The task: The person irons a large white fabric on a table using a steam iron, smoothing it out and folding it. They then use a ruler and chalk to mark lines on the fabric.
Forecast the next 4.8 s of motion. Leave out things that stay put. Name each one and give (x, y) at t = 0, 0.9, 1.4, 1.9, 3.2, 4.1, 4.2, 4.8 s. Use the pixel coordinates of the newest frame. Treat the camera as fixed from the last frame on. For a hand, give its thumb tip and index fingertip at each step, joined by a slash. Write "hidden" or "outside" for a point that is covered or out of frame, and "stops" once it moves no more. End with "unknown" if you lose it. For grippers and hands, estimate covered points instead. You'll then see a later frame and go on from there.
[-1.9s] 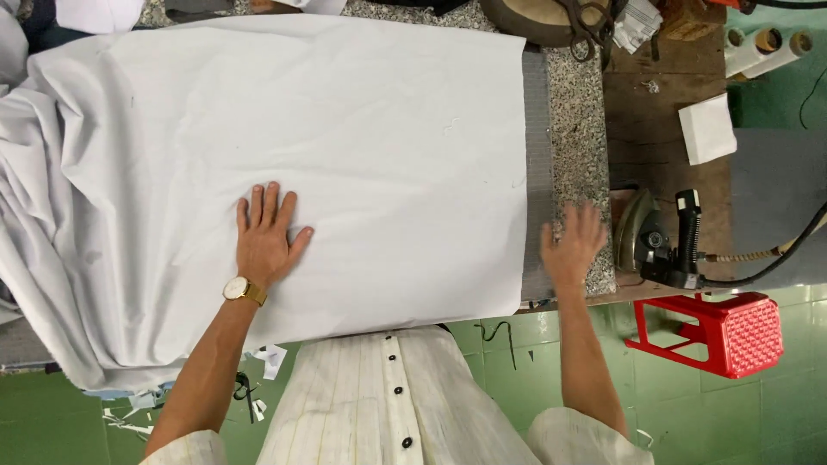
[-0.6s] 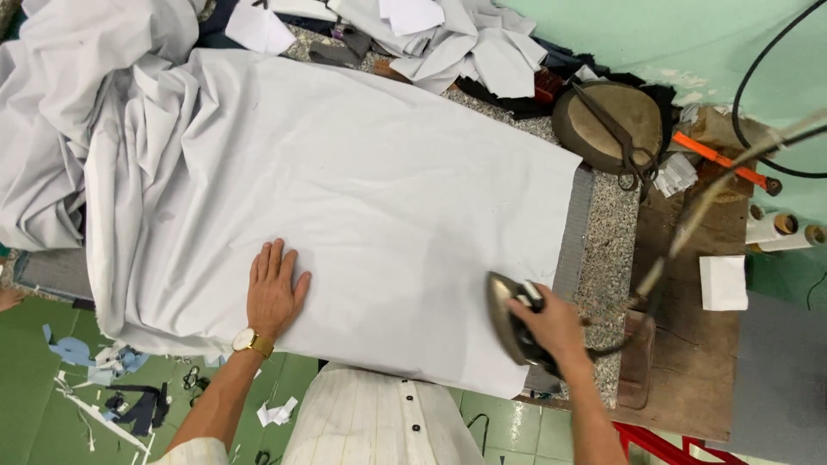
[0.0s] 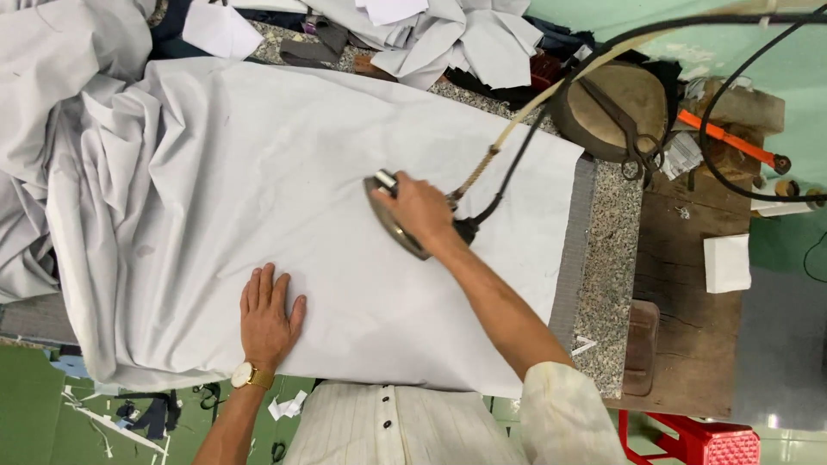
steam iron with black handle: (411, 217) (463, 217) (388, 205) (431, 158) (446, 144) (436, 152) stops
large white fabric: (310, 226) (310, 226) (310, 234) (306, 230) (310, 213) (302, 203) stops
left hand: (302, 297)/(285, 277) (301, 286)/(289, 273) (297, 95)/(299, 63) (304, 118)/(302, 116) (338, 79)/(334, 73) (327, 70)/(320, 70) (330, 76)/(322, 71) (330, 60)/(321, 66)
right hand: (375, 193)/(398, 194) (438, 201)/(457, 192) (349, 199)/(373, 188) (400, 139)/(424, 142) (414, 130)/(438, 139) (406, 148)/(428, 145) stops

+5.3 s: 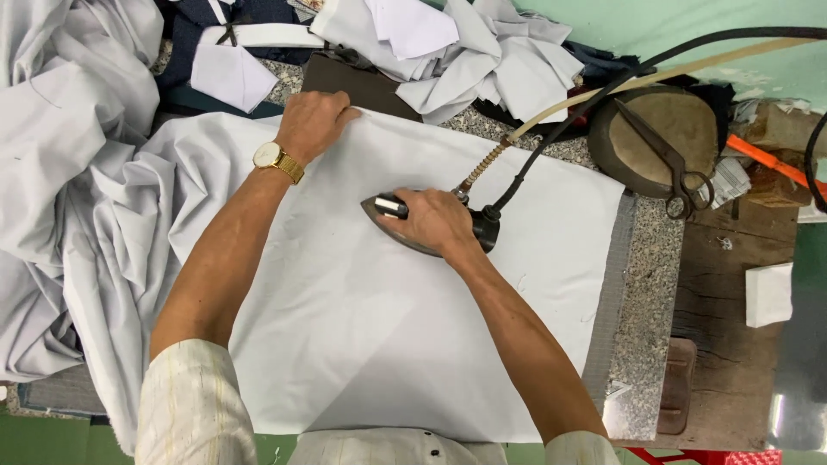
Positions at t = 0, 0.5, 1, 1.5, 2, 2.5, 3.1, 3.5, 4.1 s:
steam iron with black handle: (424, 223) (432, 180) (395, 185) (542, 195) (597, 228) (438, 231) (470, 287) (597, 311) (420, 341)
left hand: (355, 114)/(342, 117) (321, 115)/(319, 119) (324, 119)/(324, 112) (327, 124)/(326, 113) (321, 117)/(320, 106) (308, 189)/(308, 185) (335, 309)/(333, 296) (334, 310)/(331, 299) (329, 320)/(327, 311)
right hand: (382, 220)/(398, 202) (391, 156)/(412, 156) (352, 166)/(375, 167) (531, 158)/(545, 171) (597, 185)/(611, 206) (397, 213)/(416, 211) (463, 272)/(476, 269) (611, 285)/(622, 313) (381, 360)/(400, 344)

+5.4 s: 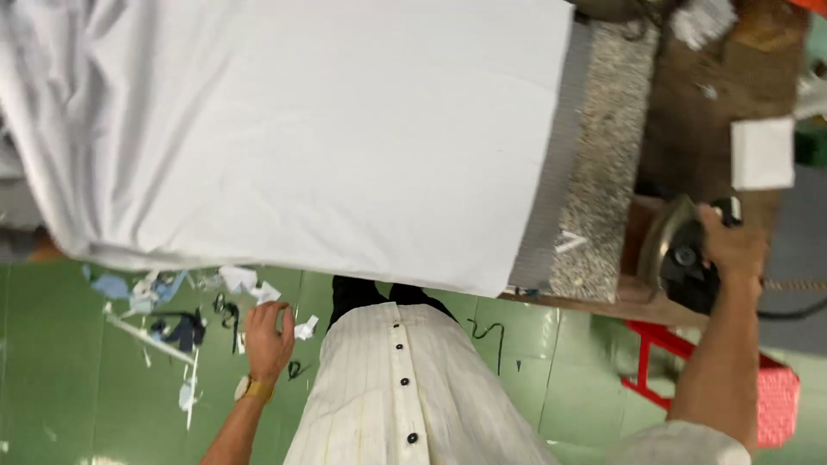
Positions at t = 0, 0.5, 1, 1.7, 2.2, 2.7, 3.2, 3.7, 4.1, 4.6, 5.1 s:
large white fabric: (291, 136) (291, 136) (291, 161) (284, 187) (277, 201) (266, 142) (232, 63) (281, 24) (314, 21) stops
left hand: (286, 310)/(287, 306) (211, 294)/(222, 294) (173, 245)/(173, 244) (131, 287)/(124, 282) (90, 285)/(95, 272) (59, 241)/(73, 225) (55, 73)/(71, 71) outside outside outside (223, 39)/(224, 49)

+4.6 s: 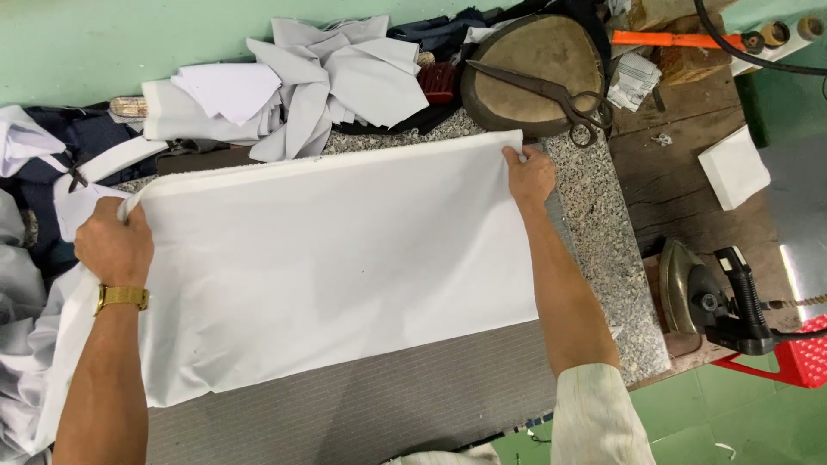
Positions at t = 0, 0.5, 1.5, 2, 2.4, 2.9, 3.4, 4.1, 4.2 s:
large white fabric: (297, 271) (295, 268) (254, 280) (249, 270) (214, 297) (272, 338) (289, 341) stops
left hand: (131, 211)/(123, 208) (224, 344)/(225, 346) (227, 353)/(235, 360) (175, 328)/(192, 320) (23, 391)/(19, 374) (213, 426)/(208, 416) (189, 460)/outside (318, 259)/(318, 235) (321, 252)/(323, 228)
right hand: (504, 147)/(516, 157) (584, 263)/(573, 283) (536, 294)/(537, 296) (576, 232)/(580, 214) (595, 229)/(598, 183) (549, 340)/(550, 330) (572, 353)/(587, 347) (500, 231)/(493, 216) (498, 218)/(490, 202)

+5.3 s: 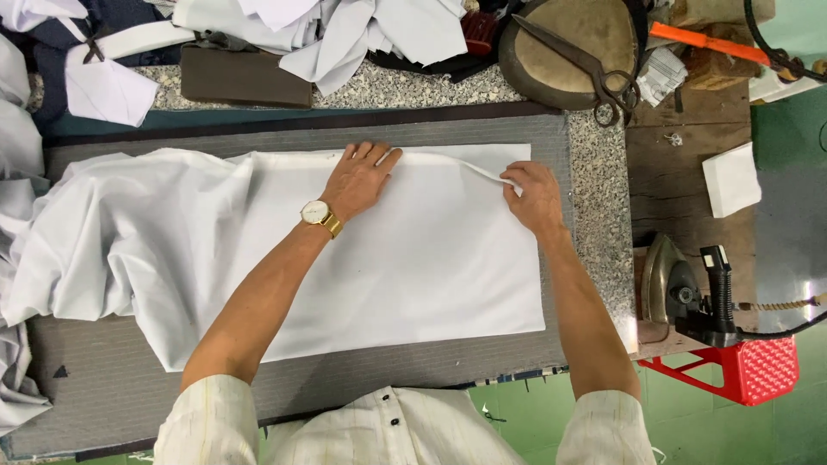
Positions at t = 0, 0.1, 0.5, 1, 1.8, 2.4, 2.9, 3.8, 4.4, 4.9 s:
large white fabric: (284, 252) (284, 252) (291, 251) (284, 248) (254, 243) stops
small white fabric pattern piece: hidden hidden hidden hidden hidden hidden hidden hidden (294, 36) (318, 44)
left hand: (386, 176)/(398, 155) (390, 176)/(403, 154) (348, 171)/(350, 162) (267, 166)/(261, 162) (301, 173)/(298, 149) (329, 199)/(318, 162) (325, 202)/(315, 165) (324, 200)/(313, 164) (318, 201)/(311, 166) (312, 193)/(307, 160)
right hand: (509, 181)/(502, 177) (508, 184)/(502, 178) (518, 173)/(515, 166) (522, 168)/(527, 165) (509, 161)/(528, 140) (475, 179)/(496, 151) (424, 188)/(429, 165) (399, 184)/(393, 182) (324, 25)/(325, 24) (316, 21)/(310, 9)

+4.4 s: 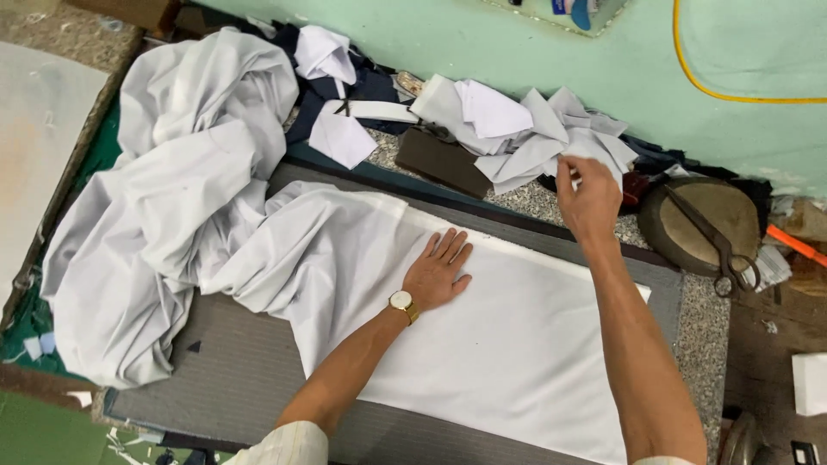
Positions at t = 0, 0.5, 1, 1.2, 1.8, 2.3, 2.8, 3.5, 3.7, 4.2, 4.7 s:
small white fabric pattern piece: (530, 161) (514, 161) (528, 156) (608, 143) (588, 242) (590, 295) (580, 406) (540, 386) (556, 385) (536, 391) (555, 415)
left hand: (471, 280)/(471, 248) (469, 271)/(470, 242) (469, 271)/(470, 243) (470, 274)/(469, 244) (475, 279)/(472, 248) (535, 309)/(519, 299) (534, 328)/(519, 315) (484, 349)/(472, 343) (474, 352)/(470, 350) (462, 372)/(454, 370) (480, 387)/(477, 361)
right hand: (562, 164)/(560, 162) (523, 147)/(519, 137) (528, 166)/(525, 164) (629, 167)/(615, 160) (628, 292)/(635, 292) (615, 360)/(614, 351) outside (611, 428)/(610, 423) (641, 428)/(638, 423) (621, 429)/(623, 428) (620, 435)/(647, 425)

